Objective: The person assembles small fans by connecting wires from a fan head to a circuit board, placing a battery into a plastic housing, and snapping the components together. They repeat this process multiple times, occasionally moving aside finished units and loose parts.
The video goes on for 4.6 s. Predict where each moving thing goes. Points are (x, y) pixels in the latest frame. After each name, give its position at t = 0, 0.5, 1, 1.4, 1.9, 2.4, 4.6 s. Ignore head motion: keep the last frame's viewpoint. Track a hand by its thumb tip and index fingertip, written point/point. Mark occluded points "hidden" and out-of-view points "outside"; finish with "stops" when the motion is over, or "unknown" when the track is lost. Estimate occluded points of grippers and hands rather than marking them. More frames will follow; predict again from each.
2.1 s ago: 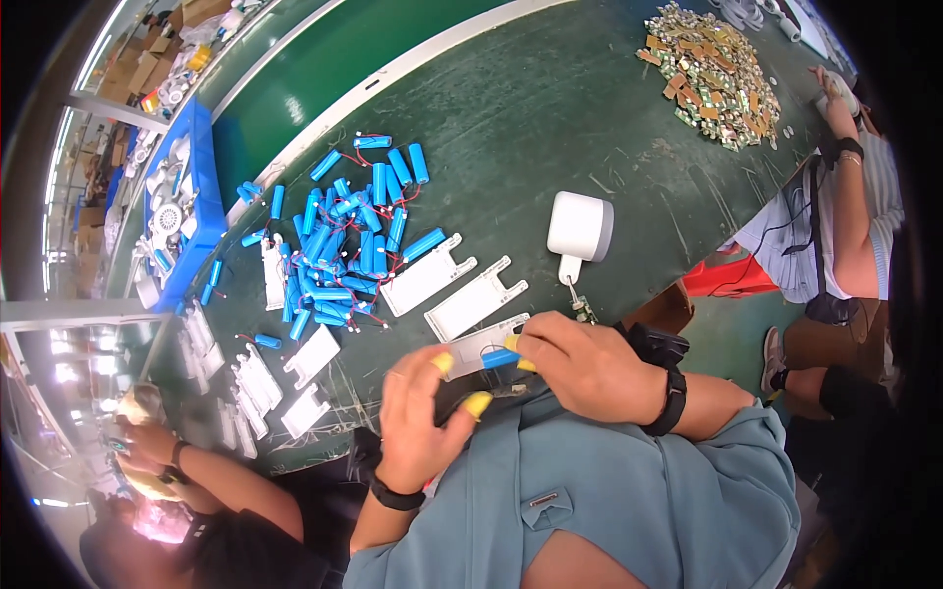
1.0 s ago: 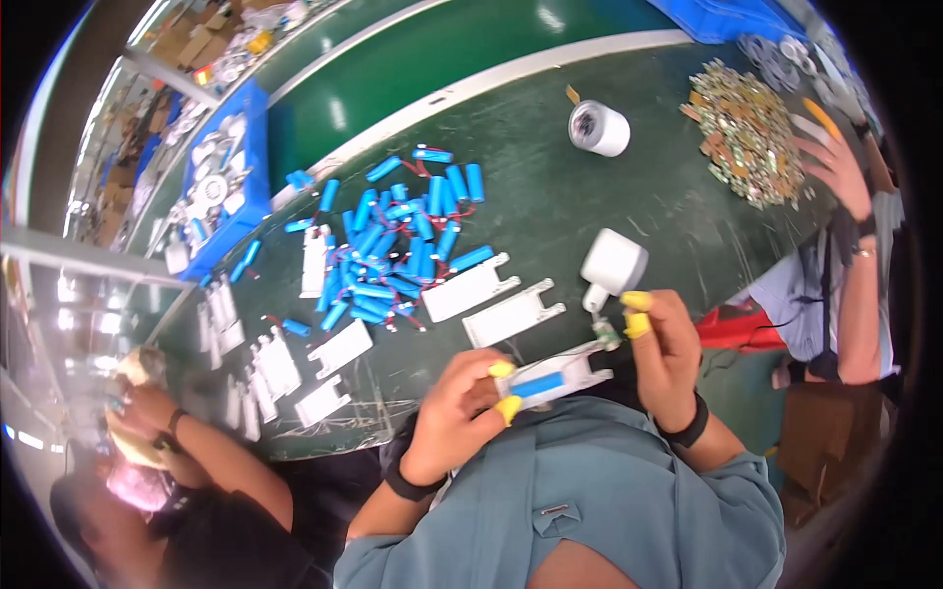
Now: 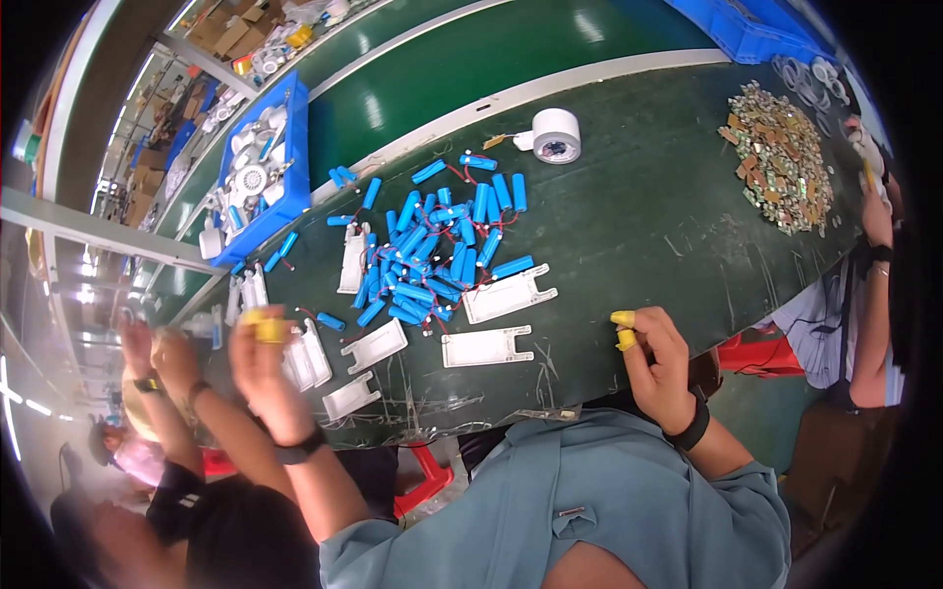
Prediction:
white fan head with circuit board: (554, 135) (544, 136) (580, 274) (578, 279) (596, 285) (590, 274) (585, 275)
white plastic housing: (483, 348) (483, 348) (483, 348) (483, 348) (483, 348) (516, 361) hidden
white plastic housing: (505, 296) (505, 296) (505, 296) (505, 296) (505, 296) (508, 350) hidden
left hand: (266, 336)/(260, 315) (482, 175)/(486, 143) (599, 357)/(619, 331) (513, 211)/(503, 198) (447, 364)/(447, 333) (507, 410)/(507, 366) (483, 354)/(476, 337)
right hand: (630, 338)/(620, 321) (615, 340)/(606, 322) (622, 316)/(601, 311) (640, 329)/(627, 328) (637, 346)/(614, 344) (632, 336)/(612, 334) (592, 363)/(575, 346)

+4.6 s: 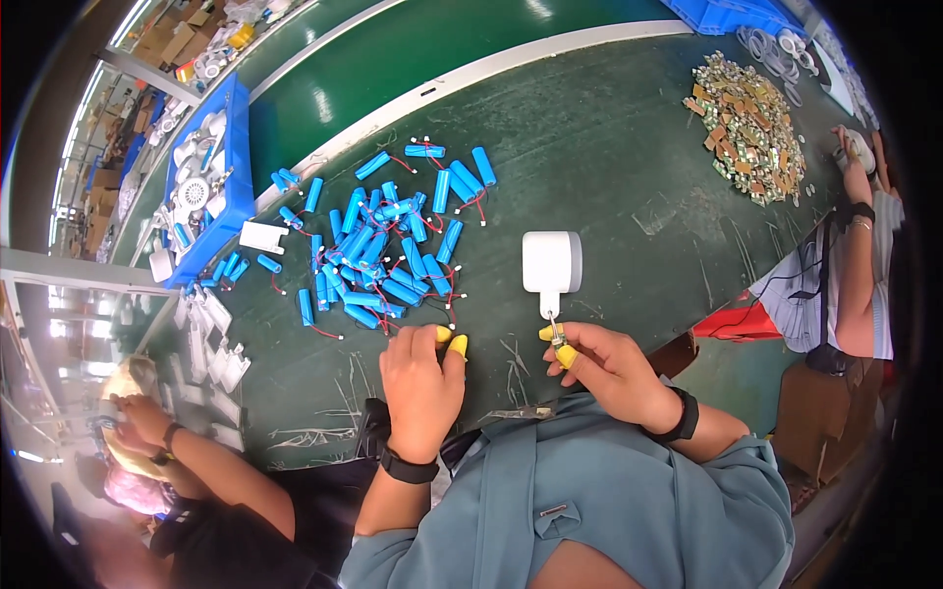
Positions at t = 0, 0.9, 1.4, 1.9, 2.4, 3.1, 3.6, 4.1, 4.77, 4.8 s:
white fan head with circuit board: (551, 262) (552, 264) (550, 267) (549, 272) (554, 269) (555, 271) (573, 265) (559, 260) stops
white plastic housing: (264, 237) (264, 237) (264, 237) (264, 237) (264, 237) (264, 237) (264, 237) (266, 238) (459, 390) (454, 391)
blue battery: hidden hidden hidden hidden hidden hidden (482, 357) (487, 353) (559, 348) (559, 348)
left hand: (450, 353)/(441, 336) (522, 374)/(528, 353) (527, 374)/(529, 357) (529, 374)/(532, 362) (506, 370)/(522, 354) (496, 370)/(507, 354) (462, 353)/(470, 325) (286, 254)/(272, 245) (444, 416)/(430, 372) (437, 417)/(424, 373)
right hand: (566, 354)/(547, 338) (560, 361)/(546, 363) (560, 360)/(546, 363) (561, 364)/(549, 361) (548, 369)/(534, 367) (534, 367)/(515, 372) (560, 365)/(557, 339) (526, 408)/(512, 357) (581, 368)/(575, 341) (582, 366)/(575, 341)

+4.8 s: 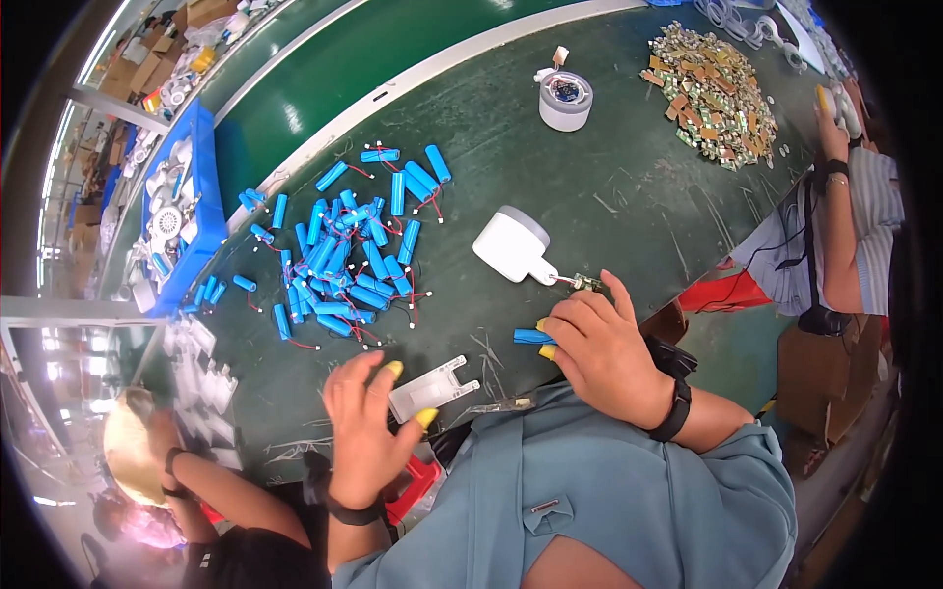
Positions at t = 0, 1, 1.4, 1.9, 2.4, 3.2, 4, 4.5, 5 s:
white fan head with circuit board: (511, 244) (511, 244) (527, 244) (271, 385) hidden hidden hidden hidden hidden
white fan head with circuit board: (566, 100) (566, 100) (566, 100) (566, 100) (566, 100) (563, 121) (532, 243) stops
white plastic housing: (430, 390) (489, 374) (497, 356) hidden hidden hidden hidden hidden hidden
blue battery: (533, 337) (490, 377) hidden hidden hidden hidden hidden hidden hidden
blue battery: (421, 177) (421, 177) (421, 177) (421, 177) (421, 177) (421, 177) (421, 177) (421, 177) (427, 204)
pile of blue batteries: (339, 265) (339, 265) (339, 265) (339, 265) (339, 265) (323, 253) (279, 235) (279, 248) (279, 248)
left hand: (419, 418)/(400, 375) (478, 401)/(466, 351) (506, 365)/(481, 311) (210, 396)/(210, 376) (221, 339)/(206, 322) (425, 227)/(440, 211) (342, 262)/(331, 232) (421, 238)/(425, 223) (414, 264)/(430, 244)
right hand: (559, 352)/(548, 329) (535, 369)/(520, 359) (582, 307)/(574, 283) (576, 308)/(572, 289) (604, 271)/(589, 248) (619, 140)/(613, 139) (556, 325)/(534, 321) (563, 335)/(547, 313) (551, 338)/(532, 327)

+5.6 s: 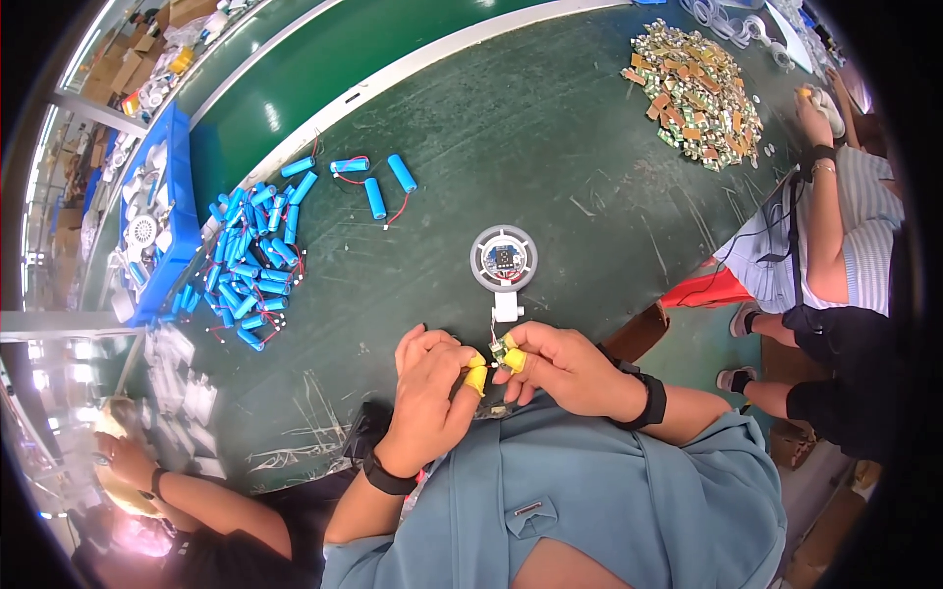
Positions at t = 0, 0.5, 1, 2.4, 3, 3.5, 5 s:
white fan head with circuit board: (504, 259) (503, 261) (502, 260) (499, 276) (488, 271) (491, 262) (491, 262)
blue battery: hidden hidden hidden hidden hidden (433, 363) (471, 378)
left hand: (472, 379)/(476, 357) (474, 375)/(477, 361) (473, 373)/(475, 361) (464, 383)/(475, 364) (466, 384)/(474, 358) (238, 387)/(218, 385) (457, 398)/(427, 344)
right hand: (512, 357)/(498, 355) (510, 365)/(495, 361) (507, 365)/(495, 360) (506, 368)/(493, 378) (508, 366)/(497, 368) (485, 400)/(456, 366) (504, 377)/(488, 363)

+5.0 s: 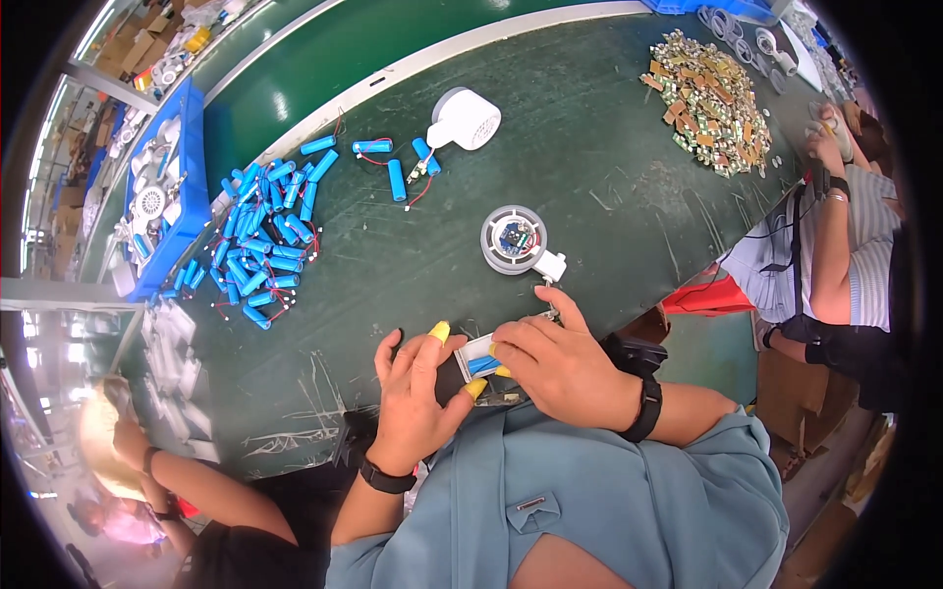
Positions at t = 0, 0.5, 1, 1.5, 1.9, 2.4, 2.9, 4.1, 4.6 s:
white fan head with circuit board: (514, 240) (514, 240) (511, 230) (188, 338) hidden hidden hidden hidden hidden
white fan head with circuit board: (467, 119) (467, 119) (467, 119) (467, 119) (467, 119) (467, 119) (467, 119) (496, 161) (570, 239)
white plastic housing: (479, 358) (479, 358) (433, 355) (192, 380) hidden hidden hidden hidden hidden
white plastic housing: hidden hidden hidden hidden hidden (262, 367) (388, 340) (372, 343) (372, 343)
blue battery: (426, 156) (426, 156) (426, 156) (426, 156) (426, 156) (426, 156) (451, 176) (491, 247) (458, 284)
left hand: (467, 386)/(443, 327) (451, 387)/(431, 335) (525, 338)/(503, 278) (161, 369)/(161, 353) (128, 406)/(121, 402) (274, 392)/(262, 370) (364, 334)/(365, 313) (490, 315)/(502, 301) (468, 353)/(484, 337)
right hand: (517, 365)/(503, 350) (531, 357)/(518, 337) (558, 306)/(550, 282) (563, 301)/(553, 284) (559, 300)/(548, 283) (541, 312)/(526, 284) (468, 221)/(467, 213) (511, 195)/(505, 205) (573, 325)/(541, 304)

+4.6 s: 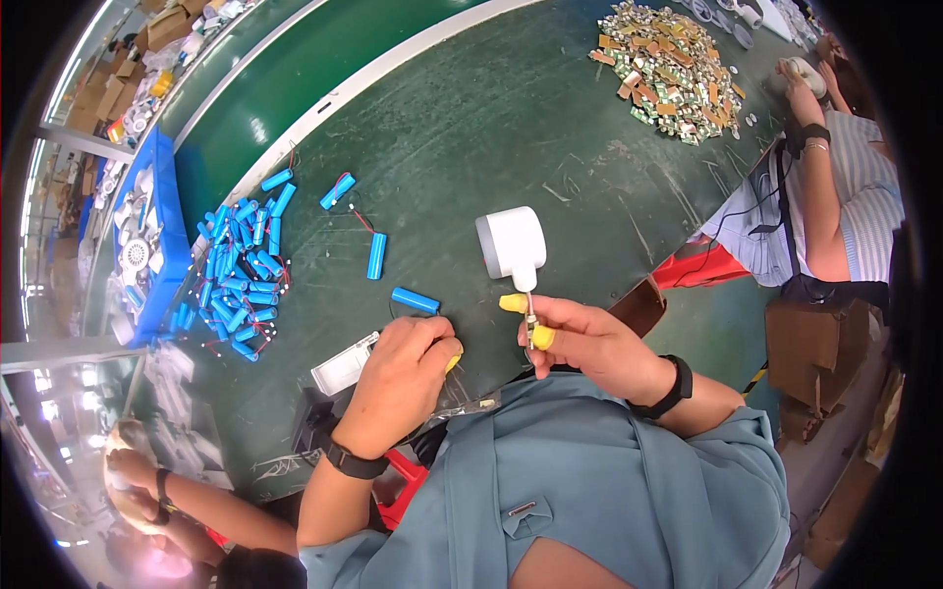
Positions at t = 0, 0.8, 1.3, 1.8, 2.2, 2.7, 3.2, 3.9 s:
white fan head with circuit board: (511, 243) (511, 252) (511, 259) (505, 281) (497, 300) stops
blue battery: (415, 300) (408, 359) hidden hidden hidden hidden hidden hidden
left hand: (440, 364)/(453, 347) (471, 367)/(480, 349) (474, 365)/(475, 351) (468, 376)/(477, 359) (473, 362)/(480, 372) (470, 381)/(473, 360) (473, 377)/(474, 359) (463, 379)/(473, 359)
right hand: (538, 326)/(506, 307) (512, 352)/(501, 361) (511, 357)/(501, 364) (514, 371)/(500, 361) (518, 367)/(502, 353) (513, 361)/(503, 356) (512, 359)/(500, 353) (512, 374)/(494, 367)

